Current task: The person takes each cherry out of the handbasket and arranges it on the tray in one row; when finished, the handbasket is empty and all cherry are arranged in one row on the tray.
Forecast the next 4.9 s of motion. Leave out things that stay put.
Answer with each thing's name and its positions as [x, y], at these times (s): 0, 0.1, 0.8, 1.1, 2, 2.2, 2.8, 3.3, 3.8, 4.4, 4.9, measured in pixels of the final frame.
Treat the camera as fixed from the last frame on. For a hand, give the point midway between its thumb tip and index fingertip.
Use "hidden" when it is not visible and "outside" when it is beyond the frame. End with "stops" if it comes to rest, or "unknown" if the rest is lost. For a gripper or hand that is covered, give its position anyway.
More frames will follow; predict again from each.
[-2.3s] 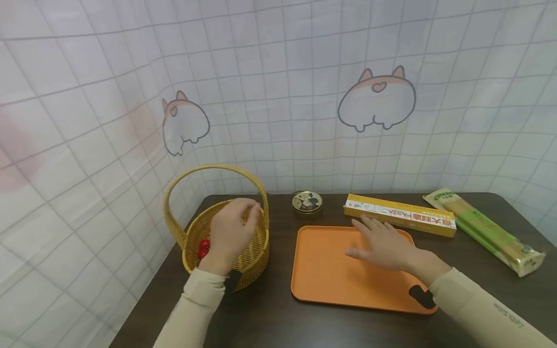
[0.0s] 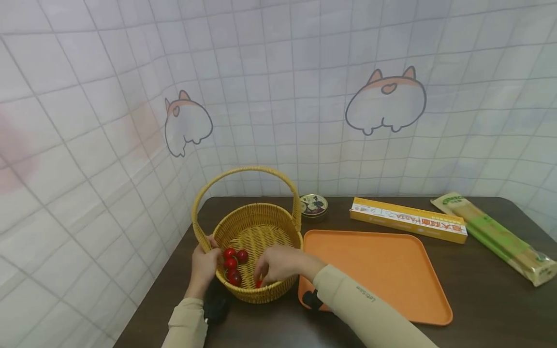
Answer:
red cherry: [259, 283] [260, 285] [263, 265] [272, 257] [317, 237] [318, 240] [312, 250] stops
right hand: [258, 280] [259, 281] [256, 265] [263, 254] [310, 234] [311, 238] [308, 247] [307, 246] [311, 239] [285, 235] [253, 262]

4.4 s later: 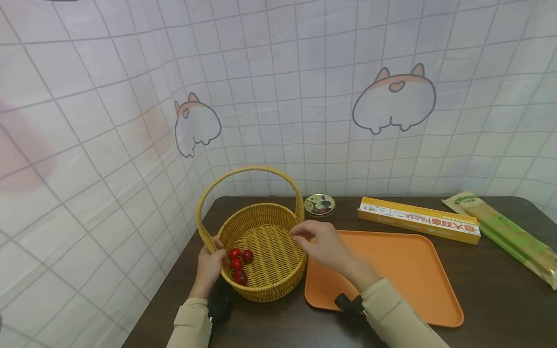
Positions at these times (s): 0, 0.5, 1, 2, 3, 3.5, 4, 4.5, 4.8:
red cherry: hidden hidden hidden [251, 284] [249, 284] [249, 279] [249, 271] [281, 255] [290, 252]
right hand: [292, 235] [260, 261] [249, 273] [252, 280] [249, 282] [250, 277] [254, 269] [278, 254] [289, 251]

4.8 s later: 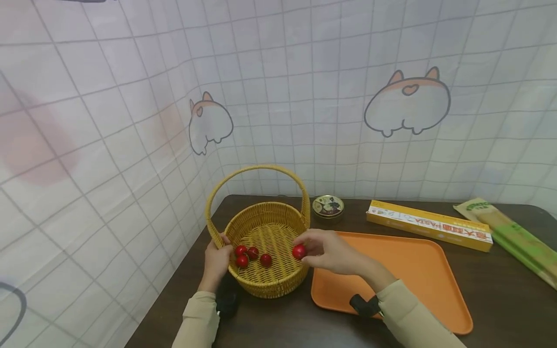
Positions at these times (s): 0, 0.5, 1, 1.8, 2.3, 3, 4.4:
red cherry: [298, 251] [323, 247] [339, 245] [342, 248] [339, 250] stops
right hand: [297, 250] [319, 246] [336, 244] [338, 246] [334, 248] [336, 234] [258, 265]

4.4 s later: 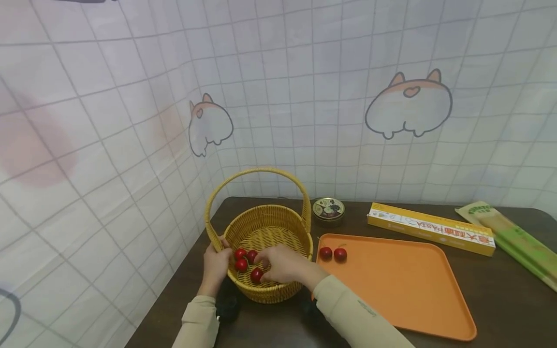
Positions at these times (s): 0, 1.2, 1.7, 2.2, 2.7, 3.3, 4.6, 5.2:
red cherry: [257, 276] [261, 281] [257, 274] [270, 262] [306, 253] [333, 242] [357, 256] [357, 257]
right hand: [258, 268] [261, 278] [255, 271] [268, 260] [300, 252] [327, 240] [350, 253] [355, 248]

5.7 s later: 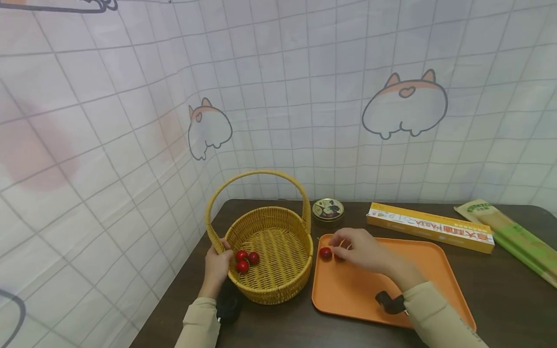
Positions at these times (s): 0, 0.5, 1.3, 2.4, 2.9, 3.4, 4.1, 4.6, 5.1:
red cherry: [253, 258] [253, 258] [253, 258] [254, 260] [256, 266] [257, 264] [279, 253] [310, 250] [347, 245]
right hand: [329, 246] [294, 251] [260, 249] [252, 259] [254, 266] [255, 263] [275, 252] [306, 250] [342, 245]

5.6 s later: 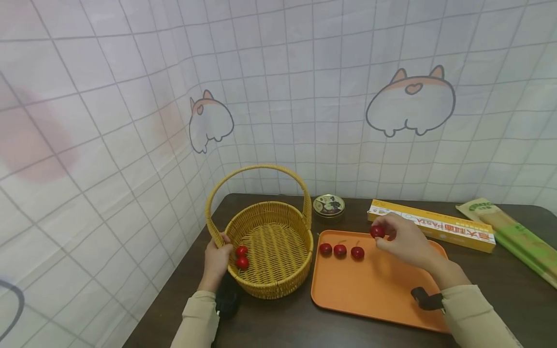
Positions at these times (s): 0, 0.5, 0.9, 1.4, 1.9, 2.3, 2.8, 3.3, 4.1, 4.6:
red cherry: [377, 232] [385, 242] [379, 252] [374, 254] stops
right hand: [370, 232] [378, 241] [372, 250] [367, 253] [367, 251] [372, 244] [337, 241] [274, 248] [245, 259] [245, 267]

